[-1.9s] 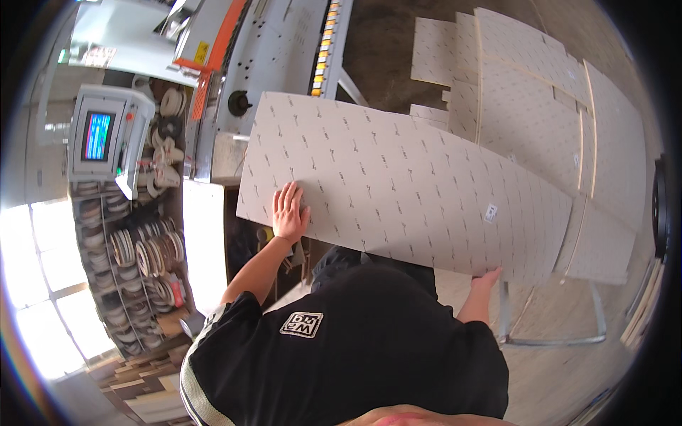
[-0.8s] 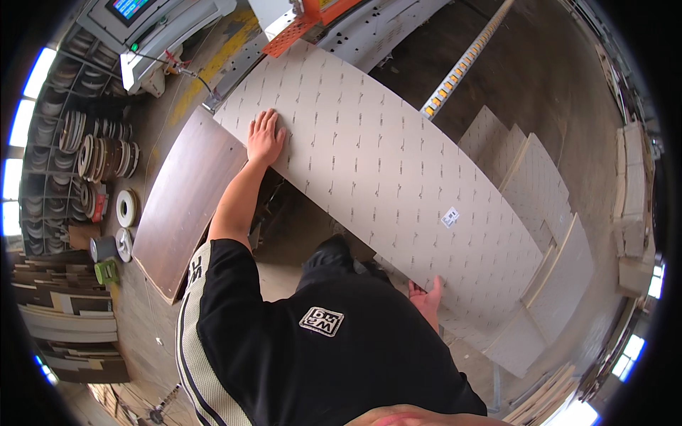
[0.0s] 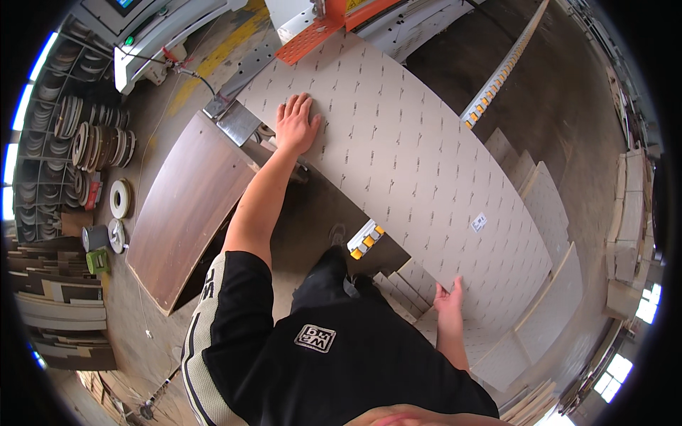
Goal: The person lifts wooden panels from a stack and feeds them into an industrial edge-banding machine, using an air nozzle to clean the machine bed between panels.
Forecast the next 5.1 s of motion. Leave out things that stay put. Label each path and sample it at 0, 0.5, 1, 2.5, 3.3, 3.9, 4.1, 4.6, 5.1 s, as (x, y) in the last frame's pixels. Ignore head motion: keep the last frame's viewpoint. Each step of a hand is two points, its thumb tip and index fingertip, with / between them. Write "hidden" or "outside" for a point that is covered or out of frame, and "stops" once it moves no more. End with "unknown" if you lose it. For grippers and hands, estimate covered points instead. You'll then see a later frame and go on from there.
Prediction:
long beige patterned panel: (410, 165) (453, 157) (552, 57) stops
long beige patterned panel: (541, 218) (541, 218) (541, 218) (477, 268) (459, 265) (430, 295) (420, 304) (423, 341) (466, 336)
left hand: (319, 116)/(309, 98) (316, 73)/(314, 63) (389, 237)/(391, 237) (412, 268)/(406, 263) (400, 267)/(398, 259) (415, 245)/(407, 244) (433, 238)/(425, 239) (391, 276)/(387, 282) (400, 294)/(401, 303)
right hand: (461, 275)/(451, 275) (461, 248)/(453, 246) (391, 316)/(385, 317) (383, 303)/(377, 303) (382, 310)/(374, 304) (325, 360)/(313, 345) (312, 374)/(299, 358) (247, 422)/(240, 410) outside

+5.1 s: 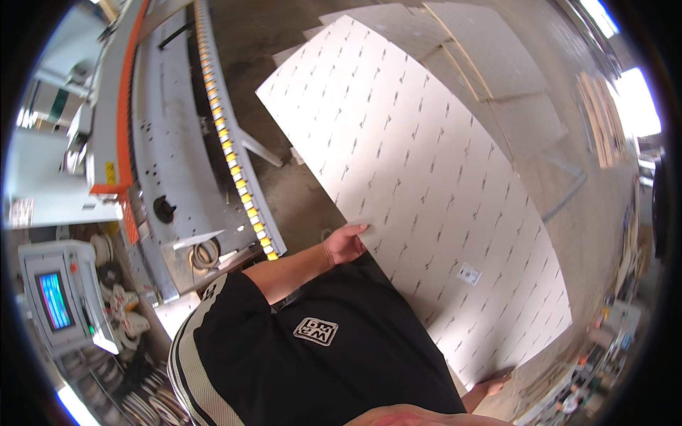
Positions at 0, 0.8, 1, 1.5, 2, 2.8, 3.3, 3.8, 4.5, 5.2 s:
long beige patterned panel: (421, 192) (311, 172) (308, 172) (302, 177) (299, 175) (297, 131) outside stops
narrow beige patterned panel: (400, 27) (400, 27) (400, 27) (400, 27) (400, 27) (400, 27) (400, 27) (400, 27) (447, 46) (474, 62)
left hand: (366, 226)/(379, 225) (307, 240)/(309, 226) (305, 240)/(309, 228) (270, 261)/(250, 279) (272, 257)/(251, 271) (253, 235)/(233, 239) (417, 202)/(414, 192) (375, 128)/(376, 133) (391, 90)/(389, 91) (380, 129)/(377, 120)
right hand: (515, 370)/(512, 365) (514, 133)/(504, 138) (499, 117)/(489, 123) (485, 117)/(478, 124) (478, 118)/(477, 128) (463, 113)/(471, 106) (426, 197)/(399, 201) (434, 308)/(428, 312) (429, 335)/(422, 341) (441, 295)/(436, 299)

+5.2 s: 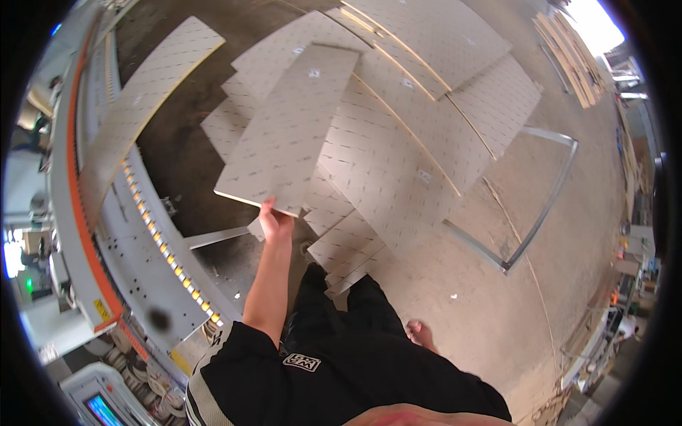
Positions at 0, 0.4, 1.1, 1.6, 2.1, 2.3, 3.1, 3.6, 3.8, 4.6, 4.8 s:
narrow beige patterned panel: (288, 128) (240, 279) outside (181, 365) (187, 358) (188, 360) (180, 379) (183, 411) (189, 419) (187, 395) (184, 393)
metal air nozzle with hose: (141, 402) (141, 402) (141, 402) (141, 402) outside outside (194, 393) (254, 381) (229, 420) (234, 423) (222, 417)
left hand: (272, 199)/(272, 184) (236, 351)/(230, 320) (191, 375)/(189, 374) (159, 390)/(159, 392) (155, 417)/(156, 416) outside (210, 396)/(211, 398) (265, 394)/(260, 391) (248, 419)/(250, 421) (250, 421)/(253, 423) (237, 411)/(243, 413)
right hand: (408, 322)/(405, 325) (362, 175)/(341, 184) (306, 273)/(295, 267) (299, 288)/(303, 285) (290, 279)/(302, 262) (286, 281)/(296, 262) (285, 278)/(293, 267) (281, 273)/(286, 277) (272, 283)/(280, 287) (269, 274)/(278, 268) (270, 273)/(277, 264)

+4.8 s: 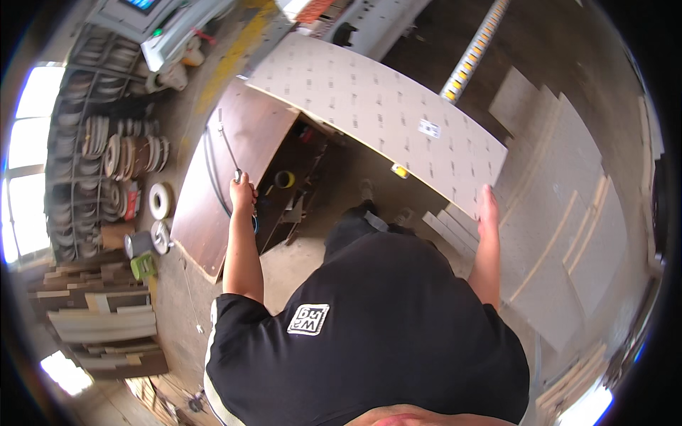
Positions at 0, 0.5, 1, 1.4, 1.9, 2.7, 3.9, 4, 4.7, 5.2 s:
narrow beige patterned panel: (384, 112) (375, 107) (362, 101) (366, 88) (413, 51) outside stops
metal air nozzle with hose: (232, 158) (355, 216) (286, 113) (305, 93) (353, 32) (392, 149) (418, 180) (411, 176) (219, 57) (182, 39)
left hand: (246, 174)/(246, 182) (331, 226)/(330, 217) (312, 142)/(311, 134) (332, 122)/(333, 113) (369, 61)/(369, 58) (379, 161)/(371, 147) (383, 190)/(375, 180) (381, 188)/(373, 178) (234, 64)/(229, 60) (177, 49)/(172, 47)
right hand: (486, 185)/(479, 185) (483, 185)/(474, 188) (472, 183)/(461, 184) (474, 172)/(466, 173) (497, 114)/(488, 120) (493, 188)/(482, 185) (471, 181)/(466, 177) (466, 174)/(462, 170) (428, 158)/(432, 148) (436, 245)/(445, 241)

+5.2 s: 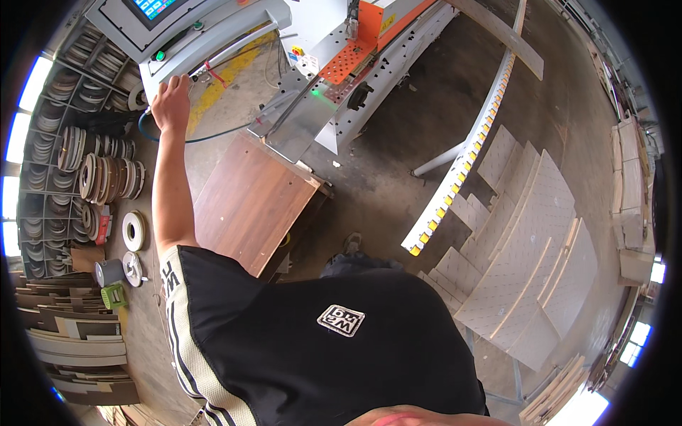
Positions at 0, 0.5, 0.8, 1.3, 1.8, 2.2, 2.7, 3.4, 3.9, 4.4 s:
short beige patterned panel: (535, 277) (535, 277) (535, 277) (535, 277) (535, 277) (535, 277) (528, 299) (507, 270) (517, 303) (542, 328)
metal air nozzle with hose: (197, 72) (202, 76) (214, 73) (224, 67) stops
left hand: (189, 85)/(183, 80) (212, 73)/(207, 76) (225, 73)/(215, 78) (439, 159)/(438, 148) (450, 308)/(447, 307) (457, 313)/(452, 311) (471, 293)/(468, 290) (464, 258)/(457, 244) (450, 327)/(442, 329) (510, 298)/(507, 300)
right hand: (428, 314)/(435, 310) (431, 283)/(435, 278) (428, 303)/(432, 301) (413, 335)/(411, 334) (487, 331)/(483, 331) (504, 337)/(506, 343) (495, 334)/(497, 340) (460, 301)/(457, 306) (437, 345)/(433, 339) (489, 368)/(488, 362)

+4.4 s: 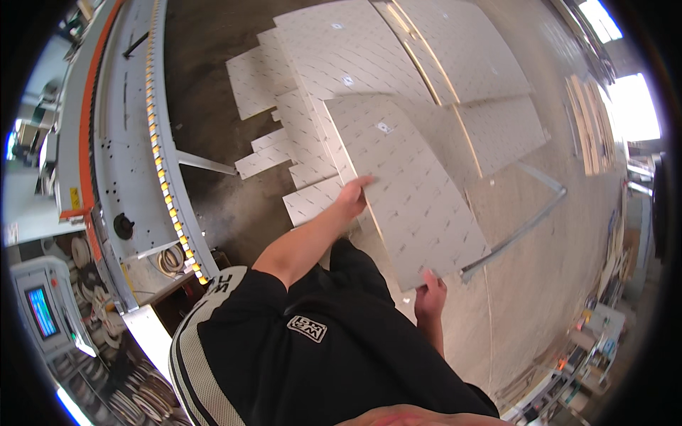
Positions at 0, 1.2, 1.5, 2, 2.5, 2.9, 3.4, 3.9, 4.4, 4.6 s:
short beige patterned panel: (410, 186) (152, 245) (135, 245) (125, 207) (119, 151) stops
left hand: (371, 178)/(378, 178) (169, 270)/(163, 279) (160, 264)/(156, 275) (147, 225)/(142, 237) (174, 276)/(178, 275) (253, 337)/(255, 338) (261, 344)/(262, 343) (268, 346)/(268, 345) (268, 335)/(270, 335) (266, 328)/(269, 329)
right hand: (429, 272)/(426, 261) (245, 194)/(249, 199) (222, 208)/(233, 199) (206, 161)/(215, 155) (258, 206)/(265, 189) (372, 330)/(371, 326) (388, 363)/(382, 359) (393, 363)/(387, 359) (402, 340)/(399, 336) (406, 318)/(406, 316)

